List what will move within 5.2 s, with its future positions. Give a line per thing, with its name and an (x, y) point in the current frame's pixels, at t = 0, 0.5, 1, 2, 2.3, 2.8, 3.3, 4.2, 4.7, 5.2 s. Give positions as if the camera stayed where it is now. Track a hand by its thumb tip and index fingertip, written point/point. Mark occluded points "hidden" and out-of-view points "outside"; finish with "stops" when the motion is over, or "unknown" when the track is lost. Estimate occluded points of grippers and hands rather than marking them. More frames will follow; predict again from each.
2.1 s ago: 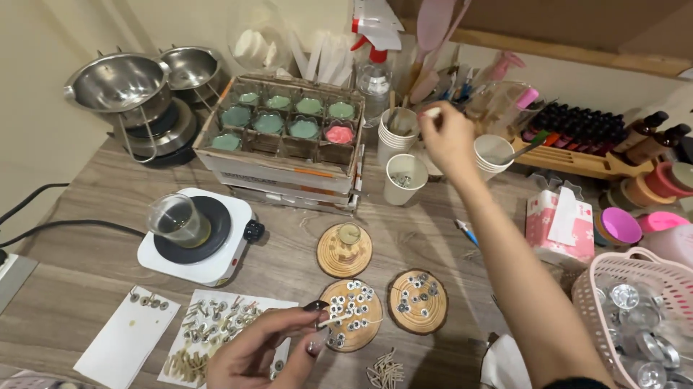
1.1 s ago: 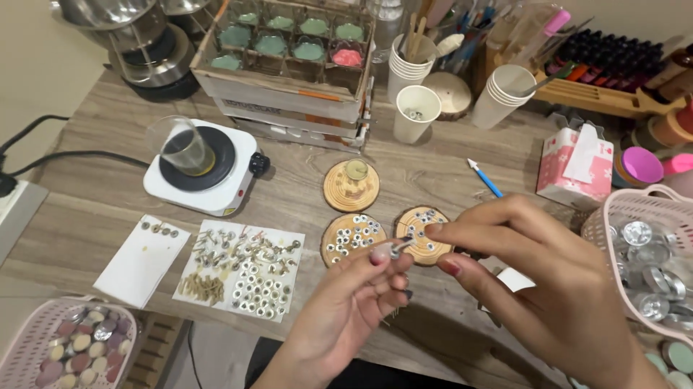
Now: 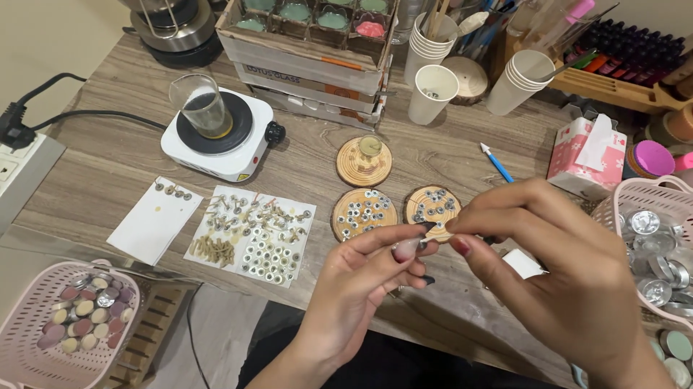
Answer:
short white wick with metal tab: (431, 239) (450, 229) (473, 242) (655, 235) (651, 269) (670, 288) (665, 284) (588, 237) (541, 229) (548, 242)
black tweezers: hidden (523, 224) (523, 224) (523, 224) (523, 224) (568, 258) (563, 256) (547, 249) (497, 220) (504, 230)
left hand: (401, 249)/(422, 232) (402, 251)/(426, 237) (436, 260)/(442, 231) (486, 274)/(491, 267) (539, 263)/(552, 247) (530, 246)/(530, 245) (514, 247)/(536, 222) (468, 245)/(477, 249) (433, 250)/(440, 203) (431, 252)/(448, 216)
right hand: (459, 243)/(461, 222) (480, 231)/(479, 215) (499, 235)/(487, 230) (669, 242)/(654, 234) (687, 280)/(678, 270) outside outside (621, 240)/(614, 227) (570, 220)/(553, 216) (580, 222)/(558, 223)

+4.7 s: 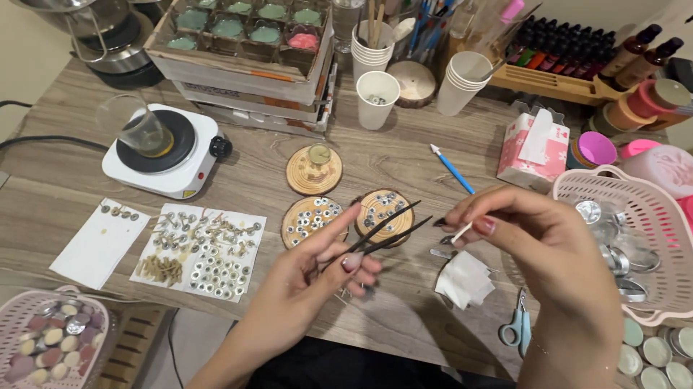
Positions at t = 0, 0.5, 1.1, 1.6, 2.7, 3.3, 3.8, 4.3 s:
short white wick with metal tab: (461, 232) (458, 246) (463, 266) (454, 304) (445, 298) (331, 195) (218, 172) (118, 153)
black tweezers: (384, 231) (387, 243) (381, 280) (389, 298) (389, 301) (291, 218) (181, 198) (88, 184)
left hand: (354, 261)/(365, 213) (350, 264)/(366, 227) (341, 289)/(344, 253) (340, 301)/(347, 270) (337, 300)/(347, 273) (251, 227)/(246, 209) (140, 208)/(136, 193) (55, 208)/(42, 189)
right hand: (486, 222)/(472, 218) (483, 225)/(465, 227) (481, 239)/(466, 244) (477, 272)/(466, 278) (479, 276)/(448, 273) (480, 164)/(470, 147) (394, 41)/(409, 40) outside

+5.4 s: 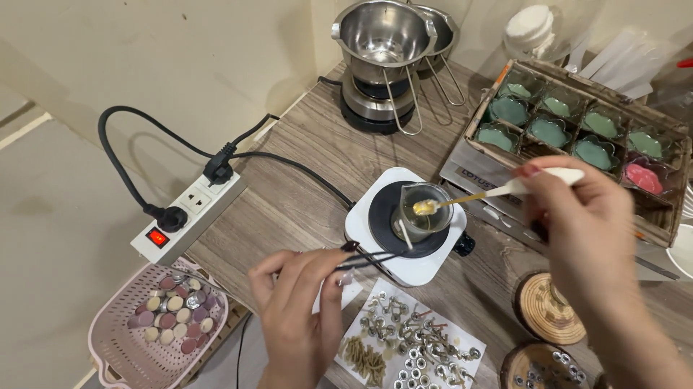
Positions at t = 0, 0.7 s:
short white wick with metal tab: (406, 236) (434, 199)
black tweezers: (368, 259) (394, 220)
long thin spoon with white handle: (504, 190) (545, 189)
left hand: (342, 269)/(342, 255) (367, 229)/(370, 212)
right hand: (533, 176)/(520, 172) (632, 179)/(616, 184)

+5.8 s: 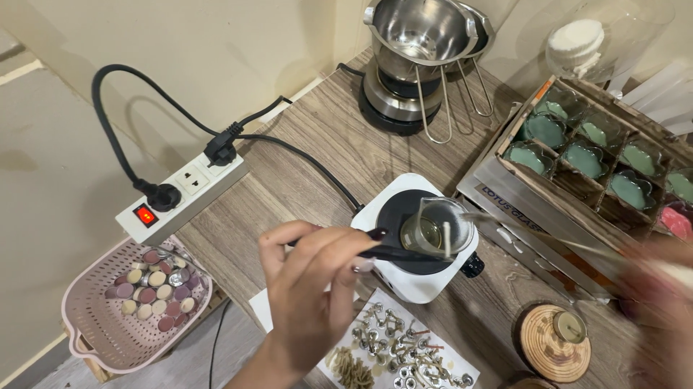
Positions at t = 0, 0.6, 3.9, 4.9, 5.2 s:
short white wick with metal tab: (447, 240) (422, 247) (453, 227) stops
black tweezers: (406, 255) (385, 255) (414, 234) stops
long thin spoon with white handle: (574, 246) (483, 234) (586, 288) (545, 269) (512, 254)
left hand: (360, 255)/(368, 242) (350, 250)/(353, 239) (376, 234)/(385, 222) (380, 236)/(389, 224) (372, 241)/(384, 225)
right hand: (641, 261)/(637, 244) (509, 225)/(505, 220) (659, 327)/(649, 327) unknown

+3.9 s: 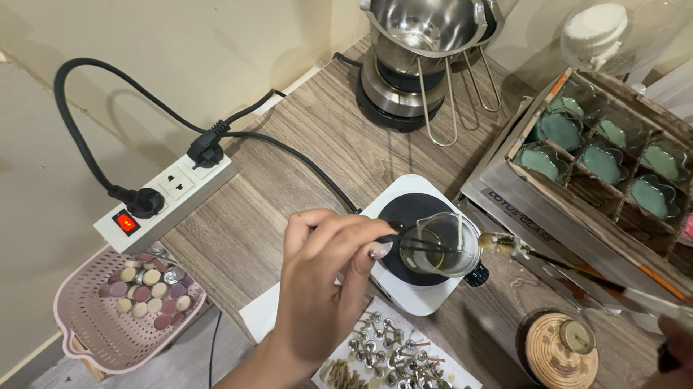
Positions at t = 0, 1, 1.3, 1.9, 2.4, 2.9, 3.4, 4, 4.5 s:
short white wick with metal tab: (460, 234) (457, 237) (453, 235) (444, 260) outside (590, 377) (555, 347) (550, 352) (550, 352)
black tweezers: (417, 244) (427, 246) (434, 256) (434, 300) outside outside outside outside outside
long thin spoon with white handle: (590, 279) (555, 268) (523, 259) (495, 239) stops
left hand: (375, 244)/(385, 230) (380, 245)/(390, 233) (371, 251)/(384, 234) (353, 285)/(378, 271) outside outside (526, 378)/(554, 368) (505, 367)/(543, 361) outside

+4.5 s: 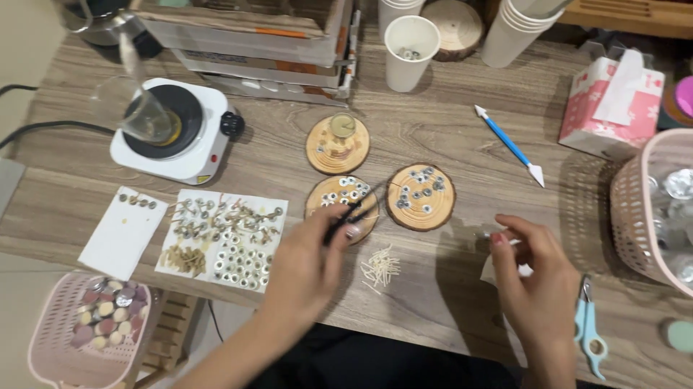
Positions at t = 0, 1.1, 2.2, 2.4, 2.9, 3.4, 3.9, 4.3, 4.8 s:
black tweezers: (352, 213) (425, 275) (440, 261) (447, 258) (444, 261) (432, 277) stops
small round metal wick tab: (427, 209) (427, 209) (436, 214) (437, 215) (437, 227) (436, 241) (402, 240) (353, 223) (381, 248)
left hand: (347, 230)/(341, 208) (423, 297)/(417, 272) (434, 211)/(438, 196) (432, 215)/(441, 198) (420, 227)/(441, 200) (429, 243)/(431, 227) (401, 251)/(399, 229) (352, 235)/(362, 217) (368, 248)/(391, 251)
right hand: (498, 237)/(504, 219) (479, 225)/(482, 212) (423, 285)/(433, 279) (407, 289)/(422, 279) (437, 273)/(444, 260) (448, 242)/(439, 230) (413, 237)/(410, 216) (419, 241)/(409, 225) (480, 258)/(483, 238)

